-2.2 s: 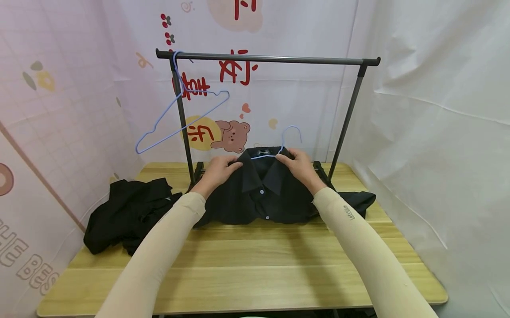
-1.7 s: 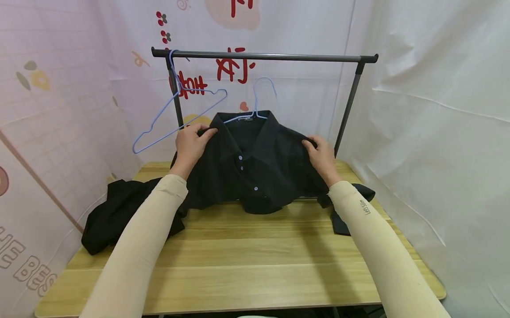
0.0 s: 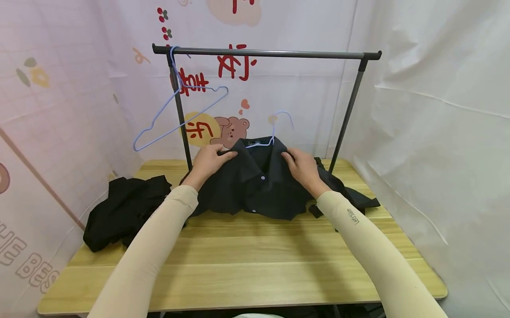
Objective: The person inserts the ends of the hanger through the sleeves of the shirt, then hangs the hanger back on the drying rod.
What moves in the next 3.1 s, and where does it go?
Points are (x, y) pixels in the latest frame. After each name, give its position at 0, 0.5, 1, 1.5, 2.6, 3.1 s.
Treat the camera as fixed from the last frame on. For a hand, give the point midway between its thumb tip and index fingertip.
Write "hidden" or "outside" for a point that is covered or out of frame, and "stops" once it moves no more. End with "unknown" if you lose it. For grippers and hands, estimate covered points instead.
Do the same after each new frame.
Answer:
dark gray button-up shirt: (259, 185) (266, 175) (281, 170) (293, 164) (290, 169) (277, 178)
blue wire hanger: (272, 141) (301, 125) (323, 117) (341, 109) (330, 116) (302, 124)
left hand: (228, 156) (215, 156) (200, 163) (202, 166) (210, 155) (250, 136)
right hand: (289, 157) (310, 138) (332, 132) (350, 124) (338, 131) (313, 136)

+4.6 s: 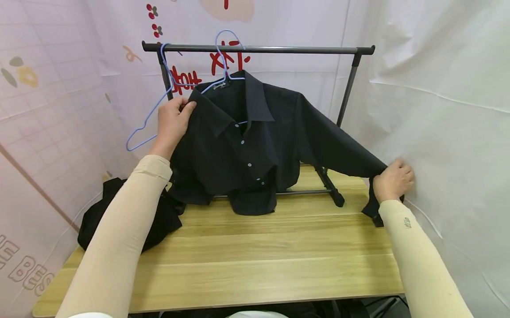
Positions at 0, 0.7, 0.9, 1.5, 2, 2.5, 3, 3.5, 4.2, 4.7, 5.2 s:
dark gray button-up shirt: hidden (254, 150) (250, 152) (270, 160) (259, 170) (256, 168) (257, 163) (263, 162) (258, 163) (256, 156) (258, 172)
blue wire hanger: hidden (240, 78) (227, 84) (220, 99) (226, 104) (227, 102) (218, 96) stops

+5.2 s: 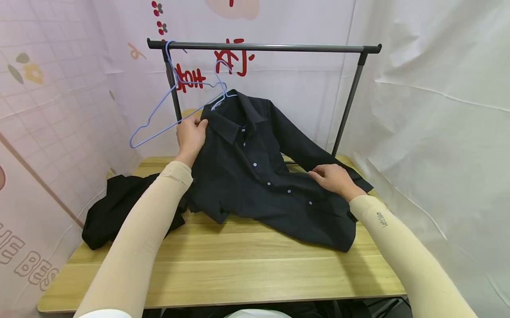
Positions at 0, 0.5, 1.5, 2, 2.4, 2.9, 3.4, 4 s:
dark gray button-up shirt: (261, 171) (261, 175) (264, 177) (271, 172) (278, 166) (284, 160) (286, 160) (292, 166)
blue wire hanger: (226, 95) (229, 101) (248, 100) (262, 85) (266, 73) (267, 66) (278, 66) (296, 70)
left hand: (203, 122) (208, 126) (228, 130) (239, 117) (244, 106) (247, 98) (259, 96) (278, 94)
right hand: (311, 175) (295, 200) (313, 184) (312, 186) unknown

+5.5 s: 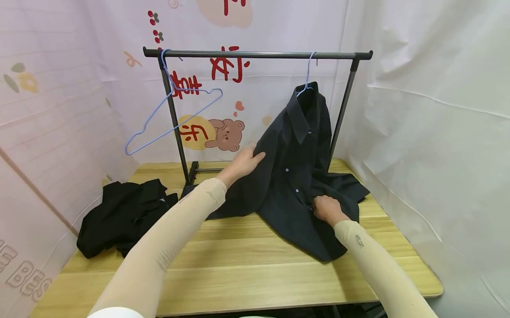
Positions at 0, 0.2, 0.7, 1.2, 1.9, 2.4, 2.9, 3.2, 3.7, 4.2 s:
black button-up shirt: (126, 216) (126, 216) (126, 216) (132, 216) (140, 217) (195, 203) (240, 201) (235, 185) (234, 195) (220, 186)
left hand: (265, 154) (246, 175) (181, 178) unknown
right hand: (317, 211) (309, 206) (274, 204) (246, 218) (233, 231) (230, 203) (256, 160) (261, 167) (260, 167) (268, 153)

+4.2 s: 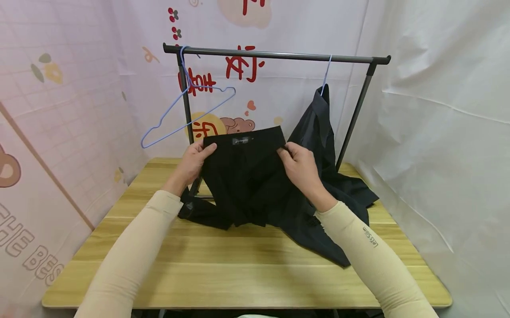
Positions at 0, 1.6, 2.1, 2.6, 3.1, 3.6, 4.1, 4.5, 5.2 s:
black button-up shirt: (245, 181) (240, 214) stops
right hand: (283, 153) (278, 201) (273, 197) (272, 207) (269, 201) (269, 210) stops

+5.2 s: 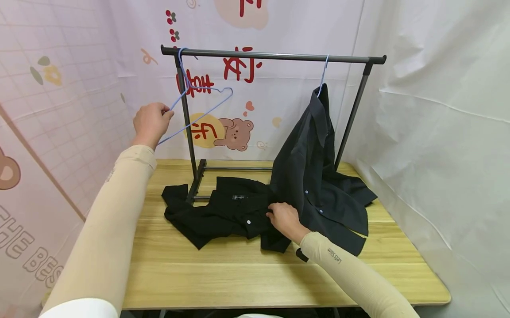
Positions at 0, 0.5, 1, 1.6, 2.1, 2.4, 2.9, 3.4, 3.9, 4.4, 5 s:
blue wire hanger: (187, 102) (189, 97) (195, 95) (206, 138) (197, 166) (198, 173) (206, 181) (218, 183) (240, 177) (250, 169) (251, 167)
left hand: (170, 109) (166, 101) (166, 100) (171, 134) (167, 156) (169, 164) (179, 175) (191, 179) (215, 181) (218, 171) (214, 198)
right hand: (268, 213) (267, 213) (267, 213) (267, 213) (267, 213) (267, 213) (268, 206) (264, 196) (251, 185) (257, 176) (260, 173)

